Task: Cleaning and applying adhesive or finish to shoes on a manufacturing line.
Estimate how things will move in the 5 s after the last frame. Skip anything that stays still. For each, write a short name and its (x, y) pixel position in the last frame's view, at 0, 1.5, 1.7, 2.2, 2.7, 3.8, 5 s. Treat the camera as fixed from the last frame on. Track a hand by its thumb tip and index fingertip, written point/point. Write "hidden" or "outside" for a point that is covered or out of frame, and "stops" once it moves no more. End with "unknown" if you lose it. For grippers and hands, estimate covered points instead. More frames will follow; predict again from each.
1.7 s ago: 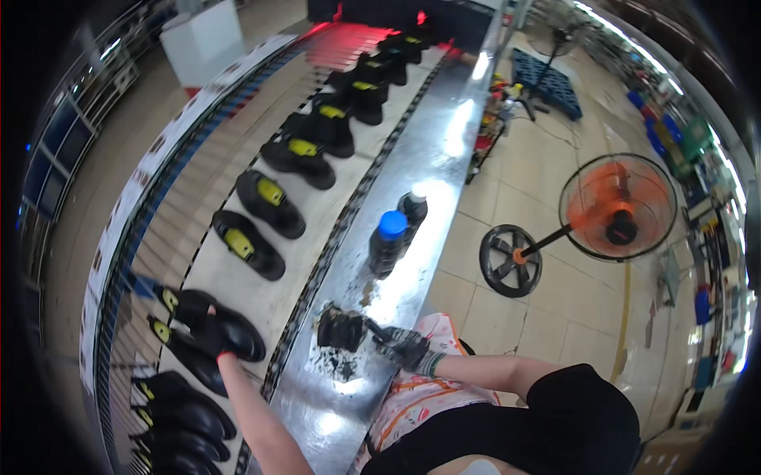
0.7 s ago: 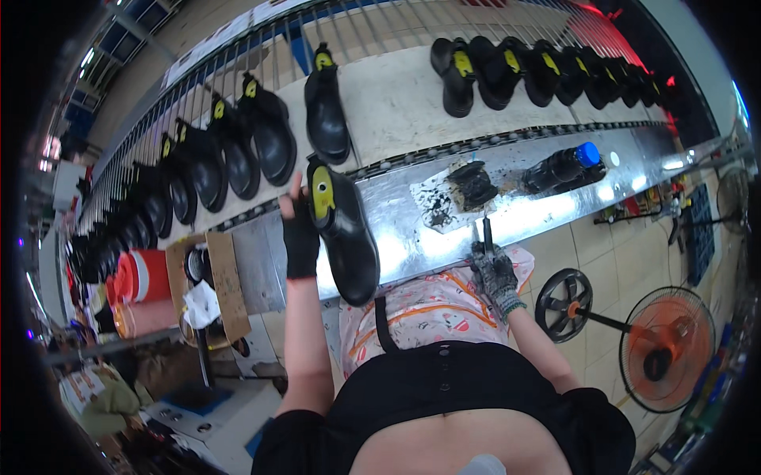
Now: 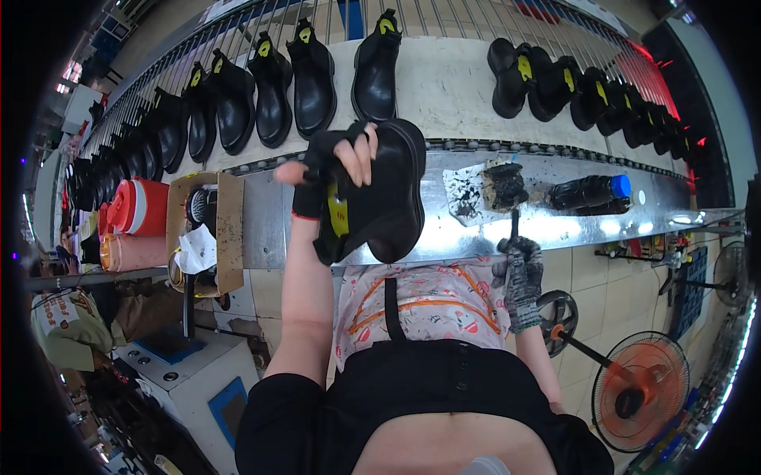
black ankle boot with yellow insole: (378, 192) (392, 221) (392, 221) (356, 197) (335, 187) (327, 186) (344, 183)
syringe applicator with black tip: (515, 228) (492, 210) (491, 210) (446, 206) (413, 209) (429, 240) (443, 237)
left hand: (260, 182)/(352, 182) (284, 253)/(378, 229) (281, 253)/(378, 229) (237, 199)/(329, 197) (223, 183)/(288, 174) (220, 172)/(267, 158) (260, 144)/(276, 136)
right hand: (511, 247)/(513, 242) (527, 288)/(510, 219) (538, 283)/(511, 220) (465, 257)/(448, 215) (434, 234)/(413, 215) (444, 252)/(426, 238) (491, 213)/(444, 224)

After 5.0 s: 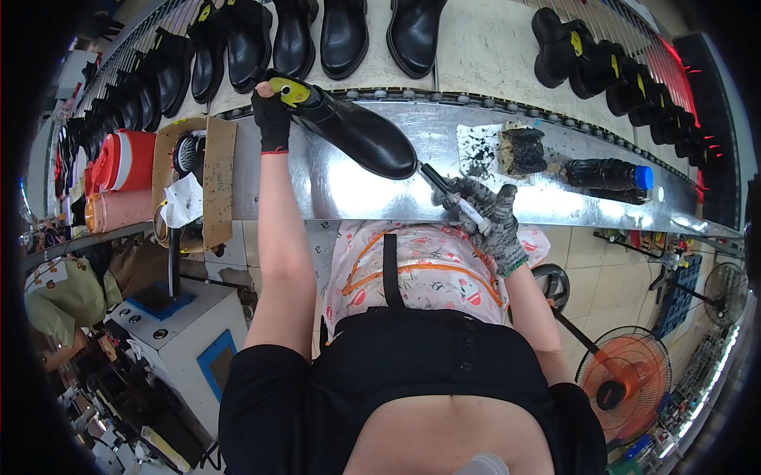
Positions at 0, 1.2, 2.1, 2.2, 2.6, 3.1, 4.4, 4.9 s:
black ankle boot with yellow insole: (348, 128) (387, 165) (396, 179) (398, 180) (406, 175) (404, 159) (539, 52) (547, 59)
black ankle boot with yellow insole: (414, 34) (414, 34) (414, 34) (414, 34) (414, 34) (414, 34) (414, 34) (479, 11)
syringe applicator with black tip: (453, 197) (474, 177) (471, 215) (474, 219) (494, 247) (500, 251) (514, 198) (509, 201)
left hand: (257, 84)/(275, 76) (370, 197)/(324, 181) (382, 242)/(370, 199) (388, 242)/(377, 201) (405, 225)/(396, 196) (388, 202)/(398, 186) (568, 53)/(536, 18) (478, 62)/(439, 27)
right hand: (508, 179)/(455, 183) (520, 168)/(474, 168) (519, 187)/(465, 198) (516, 197)/(471, 205) (513, 273)/(495, 248) (514, 281)/(501, 260) (500, 207)/(503, 193) (492, 209)/(498, 196)

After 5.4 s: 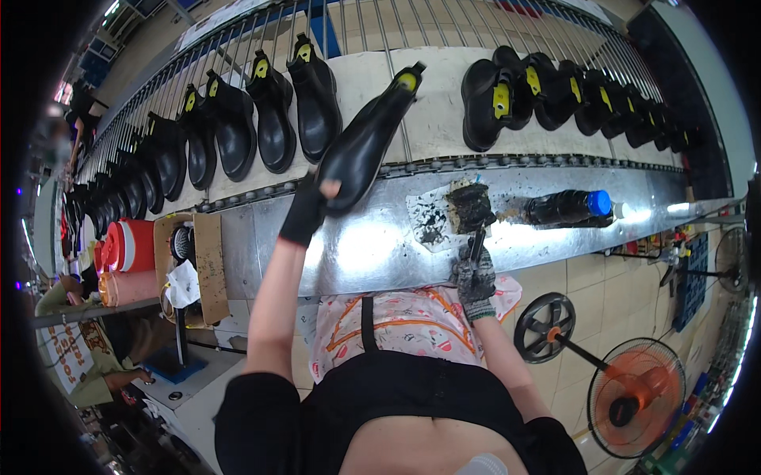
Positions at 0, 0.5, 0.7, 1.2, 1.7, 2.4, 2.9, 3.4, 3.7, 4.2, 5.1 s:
black ankle boot with yellow insole: (485, 104) (485, 104) (485, 104) (485, 110) (476, 88) stops
black ankle boot with yellow insole: (366, 142) (330, 237) (317, 200) (317, 200) (317, 200) (328, 238) (321, 247) (328, 260) (327, 260) (324, 254) (295, 228)
syringe applicator with black tip: (477, 246) (481, 241) (478, 242) (465, 254) (466, 256) (480, 258) (497, 244) (443, 243) (426, 250) (415, 250) (368, 253)
left hand: (337, 186)/(344, 161) (311, 291)/(301, 286) (426, 208)/(427, 169) (502, 87)/(501, 73) (485, 60)/(479, 46) (321, 150)/(354, 183) (248, 196)/(295, 237) (269, 223)/(315, 256) (266, 231)/(314, 259) (254, 224)/(303, 252) (207, 202)/(246, 222)
right hand: (472, 257)/(469, 244) (470, 254)/(472, 243) (472, 252)/(468, 241) (457, 264)/(462, 246) (454, 268)/(462, 249) (471, 272)/(486, 249) (486, 267)/(494, 260) (464, 287)/(447, 245) (460, 285)/(420, 255) (439, 299)/(422, 257) (384, 269)/(368, 254)

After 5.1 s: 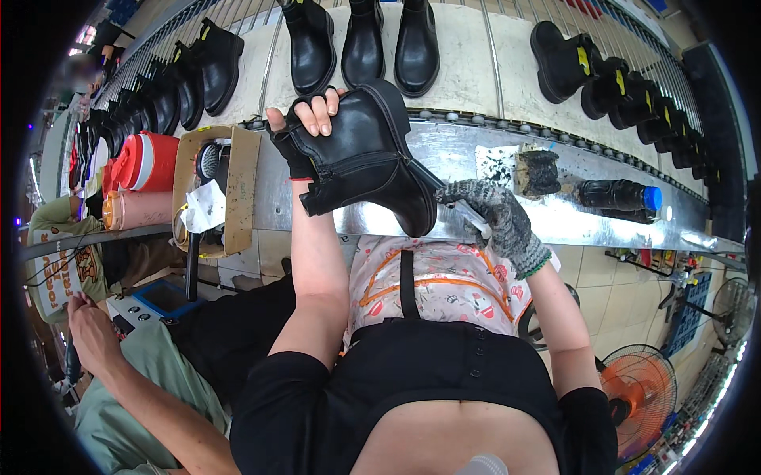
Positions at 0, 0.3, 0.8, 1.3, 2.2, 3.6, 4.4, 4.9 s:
black ankle boot with yellow insole: (366, 154) (365, 152) (374, 145) (389, 140) (414, 178) (442, 188) (445, 167) (490, 90)
syringe applicator with black tip: (449, 196) (461, 211) (476, 218) (493, 214) (500, 197) (522, 264) (507, 259) (531, 201)
left hand: (263, 109)/(309, 138) (265, 105)/(307, 129) (281, 81)/(319, 97) (324, 76)/(326, 80) (383, 199)/(337, 178) (433, 217)/(432, 198) (412, 184)/(431, 183) (467, 94)/(469, 87)
right hand: (469, 215)/(444, 198) (482, 215)/(459, 211) (529, 204)/(477, 211) (552, 195)/(495, 198) (540, 191)/(500, 194) (533, 285)/(522, 264) (512, 289)/(510, 268) (524, 207)/(521, 202)

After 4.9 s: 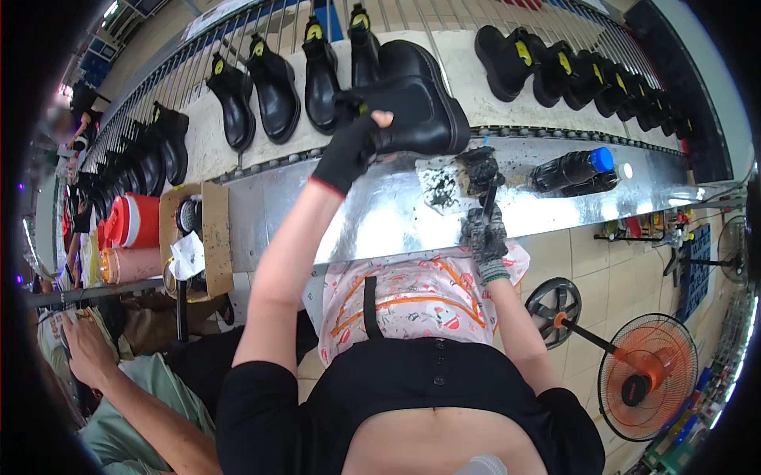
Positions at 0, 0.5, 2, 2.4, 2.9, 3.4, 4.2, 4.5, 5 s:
black ankle boot with yellow insole: (410, 104) (448, 67) (454, 62) stops
black ankle boot with yellow insole: (364, 51) (364, 51) (364, 51) (364, 51) (375, 65) (346, 148) (324, 215) (163, 252) (261, 225)
syringe applicator with black tip: (489, 203) (483, 213) (492, 206) (492, 207) (493, 220) (494, 215) (494, 215) (493, 215) (459, 206)
left hand: (384, 115)/(390, 107) (466, 52)/(432, 36) (442, 260)/(456, 218) (387, 178)/(384, 150) (396, 61)/(365, 56) (389, 142)/(364, 124) (347, 93)/(364, 123) (256, 205)/(322, 190) (252, 296)/(331, 244)
right hand: (482, 210)/(479, 206) (487, 218)/(474, 212) (476, 216)/(480, 207) (480, 218)/(481, 213) (477, 228)/(481, 222) (480, 220)/(486, 209) (490, 232)/(506, 209) (492, 228)/(499, 224) (493, 261)/(465, 212)

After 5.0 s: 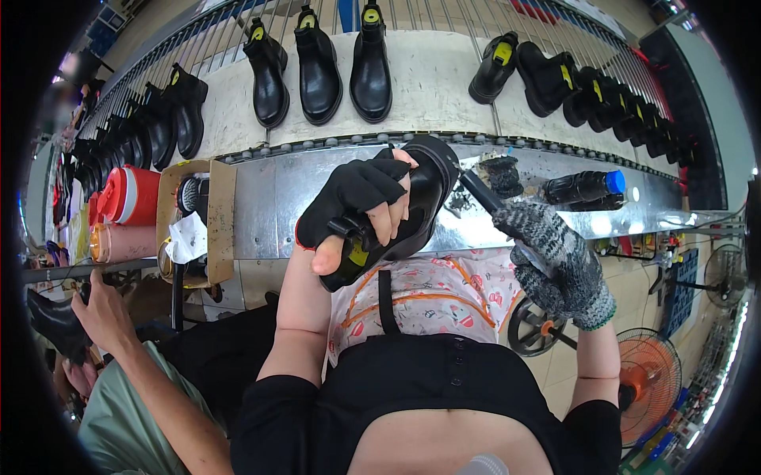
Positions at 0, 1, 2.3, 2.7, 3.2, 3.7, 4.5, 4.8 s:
black ankle boot with yellow insole: (398, 214) (374, 181) (344, 169) (354, 170) (366, 167) (386, 194) (396, 204) (398, 209)
syringe applicator with black tip: (499, 211) (464, 198) (441, 226) (448, 229) (472, 219) (472, 204) (451, 228) (461, 241)
left hand: (291, 287)/(374, 236) (246, 209)/(335, 194) (225, 97)/(258, 113) (264, 111)/(299, 110) (310, 136)/(283, 124) (365, 210)/(318, 196) (374, 259)/(352, 231) (382, 269)/(377, 239)
right hand: (523, 265)/(507, 218) (493, 239)/(467, 204) (450, 242)/(438, 221) (491, 206)/(447, 218) (520, 201)/(473, 208) (498, 199)/(474, 199) (459, 235)/(448, 218) (469, 245)/(454, 231)

